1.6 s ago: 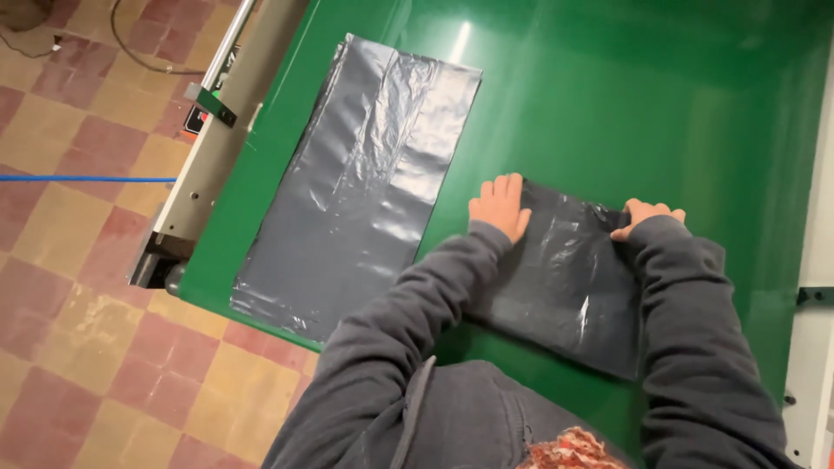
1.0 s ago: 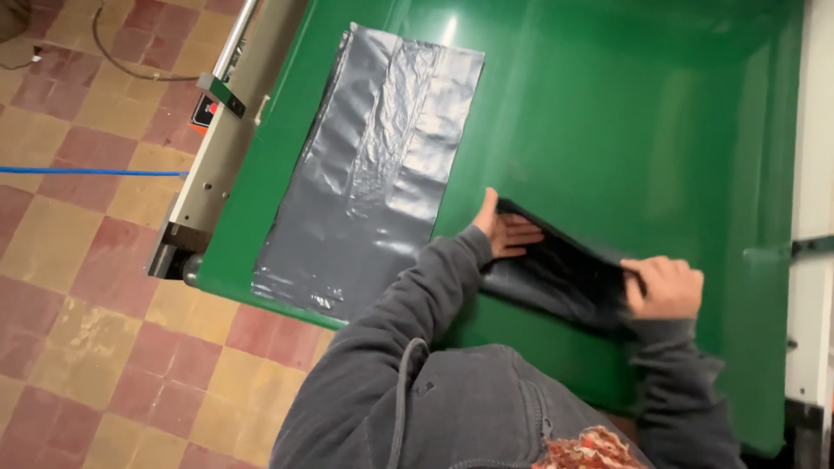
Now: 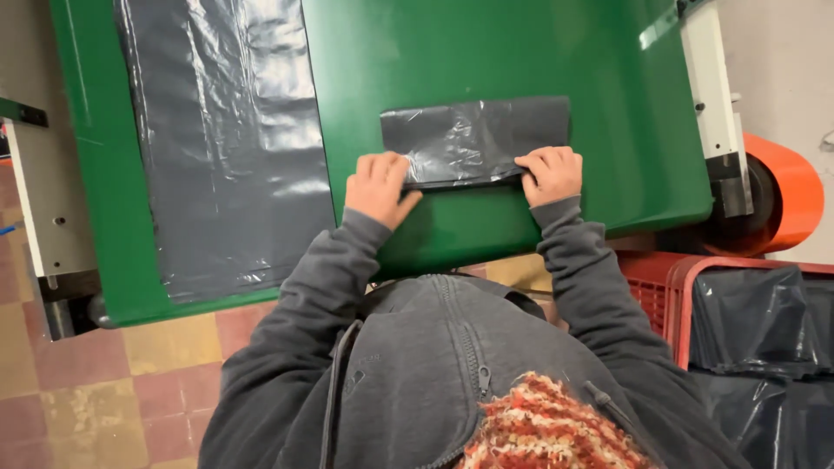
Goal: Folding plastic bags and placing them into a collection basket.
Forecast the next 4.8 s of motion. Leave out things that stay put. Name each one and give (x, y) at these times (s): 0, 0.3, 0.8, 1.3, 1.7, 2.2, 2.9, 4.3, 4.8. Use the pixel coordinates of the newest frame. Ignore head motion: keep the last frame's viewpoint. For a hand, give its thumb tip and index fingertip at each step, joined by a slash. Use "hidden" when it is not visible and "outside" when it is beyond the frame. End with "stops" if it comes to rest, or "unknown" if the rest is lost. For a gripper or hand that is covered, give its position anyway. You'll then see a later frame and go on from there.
dark gray plastic bag: (474, 143) (482, 151) (525, 164) (533, 157) stops
dark gray plastic bag: (228, 124) (228, 124) (228, 124) (236, 134) (228, 114) (284, 136) (348, 108) (376, 160) (473, 157)
left hand: (415, 192)/(404, 160) (430, 215)/(428, 208) (499, 148)/(483, 144) (354, 271)/(323, 216) (321, 270)/(299, 236) (274, 306)/(269, 294) (237, 33)/(225, 26) (319, 143)/(330, 167) (429, 150)/(415, 134)
right hand: (527, 170)/(520, 162) (479, 214)/(470, 179) (547, 185)/(538, 175) (401, 229)/(391, 202) (320, 250)/(291, 210) (378, 248)/(366, 242) (358, 28)/outside (377, 210)/(366, 197) (469, 196)/(484, 174)

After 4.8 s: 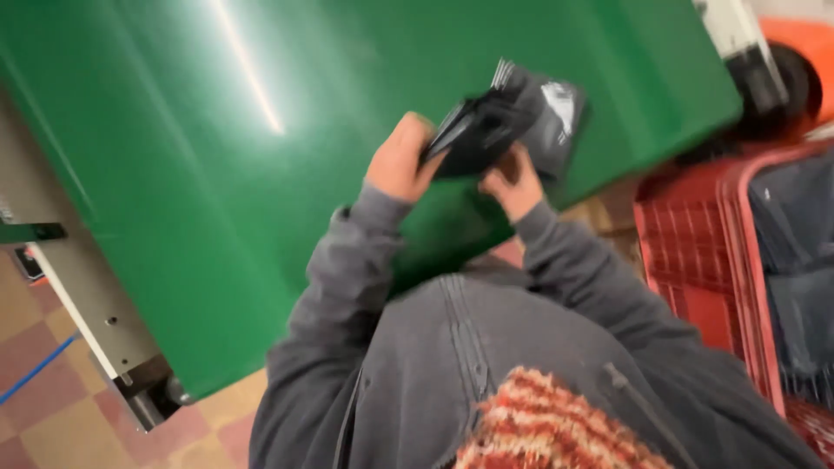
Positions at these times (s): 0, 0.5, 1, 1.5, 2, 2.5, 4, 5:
dark gray plastic bag: (553, 117) (593, 147) outside outside hidden hidden hidden hidden
dark gray plastic bag: (480, 130) (596, 148) outside outside hidden hidden hidden hidden
dark gray plastic bag: hidden hidden hidden (579, 24) (552, 37) (513, 57) (489, 75) (504, 131)
left hand: (440, 142)/(422, 131) (563, 141)/(546, 122) (681, 180)/(708, 155) (560, 156)/(561, 149) (543, 191)/(545, 152) (512, 244)/(527, 186) (405, 44)/(381, 40) (452, 197)/(440, 163)
right hand: (488, 172)/(497, 144) (605, 162)/(663, 128) outside outside unknown

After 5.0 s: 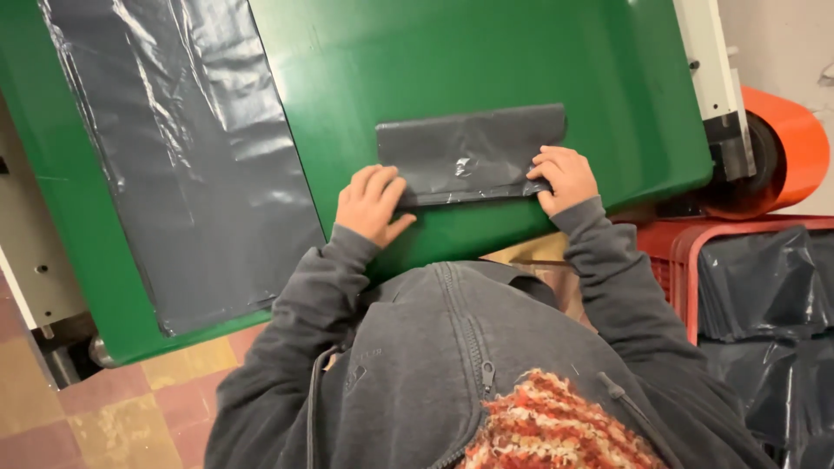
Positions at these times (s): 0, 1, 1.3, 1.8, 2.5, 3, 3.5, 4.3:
dark gray plastic bag: (472, 156) (531, 156) (532, 145) stops
dark gray plastic bag: (182, 143) (182, 143) (182, 143) (178, 131) (283, 136) (281, 129) (277, 173) (334, 170)
left hand: (408, 211)/(400, 176) (484, 150)/(465, 132) (358, 291)/(322, 242) (277, 294)/(254, 276) (133, 114)/(126, 108) (169, 101)/(139, 89) (124, 196)/(178, 169) (268, 167)/(281, 187)
right hand: (543, 186)/(534, 174) (566, 184)/(580, 169) (387, 265)/(362, 229) (286, 272)/(271, 258) (279, 43)/(279, 33) (270, 40)/(266, 16) (305, 174)/(287, 173) (354, 193)/(347, 185)

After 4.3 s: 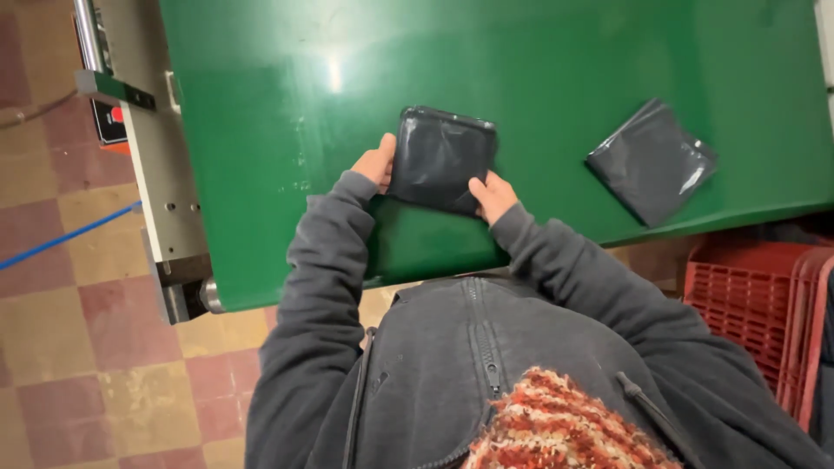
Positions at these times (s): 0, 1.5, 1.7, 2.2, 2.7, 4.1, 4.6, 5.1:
dark gray plastic bag: (652, 163) (793, 233) outside outside hidden hidden hidden hidden
dark gray plastic bag: (443, 160) (736, 224) outside outside hidden hidden hidden hidden
dark gray plastic bag: hidden hidden hidden hidden outside (651, 88) (617, 74) (633, 111)
left hand: (407, 145)/(409, 166) (799, 218)/outside (792, 210)/outside (694, 200)/(714, 181) (635, 208)/(641, 183) (553, 54)/(551, 43) (546, 33)/(522, 20) (485, 94)/(528, 99)
right hand: (470, 183)/(461, 175) (833, 268)/outside outside outside outside (783, 20)/(733, 30) (636, 16)/outside (702, 111)/(698, 99)

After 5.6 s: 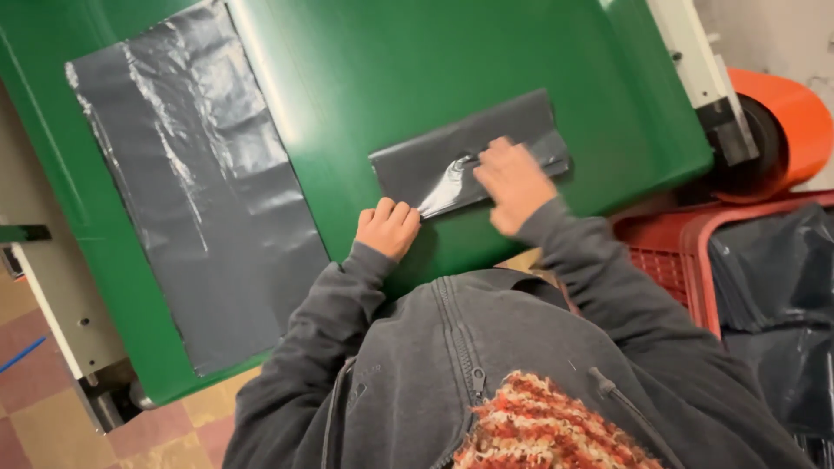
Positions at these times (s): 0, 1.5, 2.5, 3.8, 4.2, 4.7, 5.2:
dark gray plastic bag: (467, 159) (510, 150) (510, 150) (510, 150) (510, 150) (510, 150) (503, 141)
dark gray plastic bag: (198, 182) (203, 212) (300, 159) (283, 201) (335, 209) (348, 190) (501, 139)
left hand: (418, 226)/(411, 214) (317, 323)/(290, 304) (169, 130)/(165, 129) (251, 272)/(233, 260) (296, 208)/(309, 232) (310, 185)/(289, 182) (474, 120)/(456, 113)
right hand: (496, 206)/(478, 175) (336, 337)/(286, 306) (289, 82)/(292, 72) (327, 221)/(311, 209) (351, 257)/(346, 255) (367, 210)/(373, 205) (535, 145)/(575, 122)

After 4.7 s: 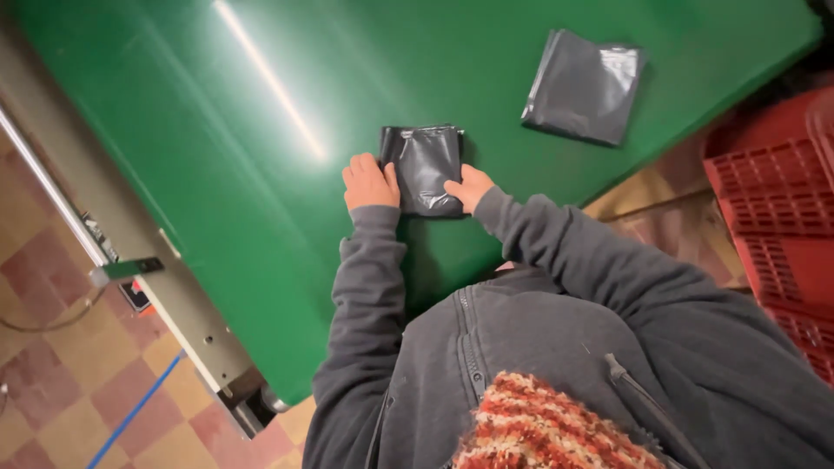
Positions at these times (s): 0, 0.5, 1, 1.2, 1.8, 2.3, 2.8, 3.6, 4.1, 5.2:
dark gray plastic bag: (585, 87) (580, 77) (600, 86) (744, 89) outside outside outside hidden hidden hidden
dark gray plastic bag: (424, 169) (588, 74) (630, 82) (817, 87) outside outside outside hidden hidden hidden
dark gray plastic bag: hidden hidden hidden hidden hidden hidden hidden outside (548, 56) (508, 63)
left hand: (398, 165)/(378, 166) (555, 57)/(532, 57) (606, 68)/(595, 56) (801, 91)/outside outside outside outside (547, 256)/(542, 234) (565, 236)/(572, 191) (423, 37)/(401, 37)
right hand: (449, 183)/(452, 178) (626, 66)/(669, 29) (651, 76)/outside (816, 96)/outside outside outside outside (626, 97)/(636, 64) (671, 106)/(735, 66) outside

